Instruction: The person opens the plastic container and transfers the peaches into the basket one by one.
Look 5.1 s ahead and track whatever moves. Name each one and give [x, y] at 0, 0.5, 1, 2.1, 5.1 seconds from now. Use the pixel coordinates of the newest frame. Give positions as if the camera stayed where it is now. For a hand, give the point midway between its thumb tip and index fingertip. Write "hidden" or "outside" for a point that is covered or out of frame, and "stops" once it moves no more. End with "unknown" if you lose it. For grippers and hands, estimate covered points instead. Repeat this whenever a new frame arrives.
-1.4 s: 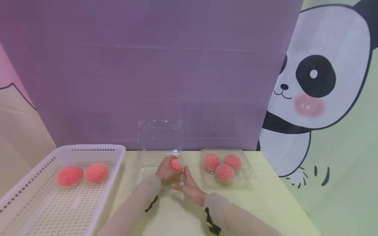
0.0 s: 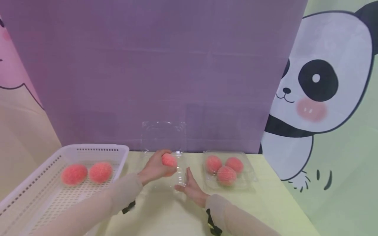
pink peach: [168, 163] [146, 164] [119, 158] [69, 174] hidden
left hand: [174, 160] [153, 160] [127, 154] [78, 166] unknown

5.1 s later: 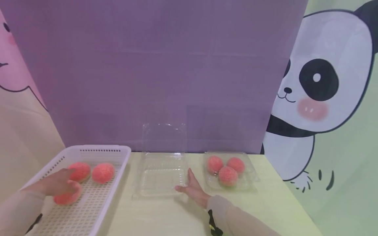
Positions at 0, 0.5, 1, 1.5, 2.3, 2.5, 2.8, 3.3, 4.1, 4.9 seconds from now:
clear plastic clamshell container: [164, 167] [163, 173] [160, 180] stops
clear plastic clamshell container: [229, 171] [229, 171] [229, 171] [229, 171] [229, 171] [229, 171] [229, 171] [226, 171] [220, 176] [218, 179]
pink peach: [216, 164] [216, 164] [216, 164] [216, 164] [216, 164] [216, 164] [216, 164] [213, 165] [206, 171] [204, 173]
pink peach: [228, 176] [228, 176] [228, 176] [228, 176] [228, 176] [228, 176] [228, 176] [226, 176] [219, 184] [217, 187]
right hand: [184, 177] [185, 181] [199, 192] [224, 199] [260, 174] [257, 172] [251, 171] [246, 172] [242, 179] [240, 183]

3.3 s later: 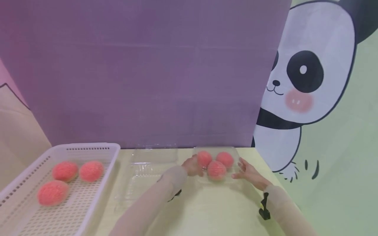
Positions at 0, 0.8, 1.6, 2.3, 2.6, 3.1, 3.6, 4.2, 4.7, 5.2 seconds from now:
clear plastic clamshell container: [217, 165] [211, 171] [208, 174] stops
pink peach: [204, 159] [197, 166] stops
pink peach: [216, 170] [209, 178] [207, 182] stops
left hand: [202, 166] [195, 173] [190, 175] [197, 175] [197, 176] [201, 177] [202, 174] [203, 175] [214, 177] [228, 176]
right hand: [237, 166] [232, 173] [230, 176] stops

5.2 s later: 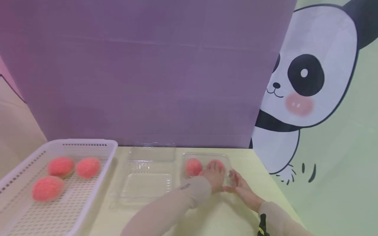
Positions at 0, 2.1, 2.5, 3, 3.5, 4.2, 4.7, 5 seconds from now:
clear plastic clamshell container: [206, 174] [206, 173] [206, 173] [206, 169] [206, 165] [204, 165] stops
left hand: [225, 177] [224, 165] [209, 164] [187, 150] [186, 143] [183, 148] [194, 153] [197, 162]

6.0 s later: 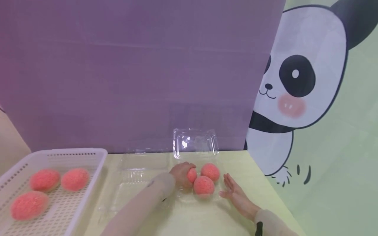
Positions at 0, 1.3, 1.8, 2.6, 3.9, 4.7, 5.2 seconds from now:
pink peach: [188, 176] [173, 168] [161, 170] [118, 169] [67, 187] hidden hidden
left hand: [195, 176] [180, 167] [169, 170] [128, 167] [79, 185] unknown

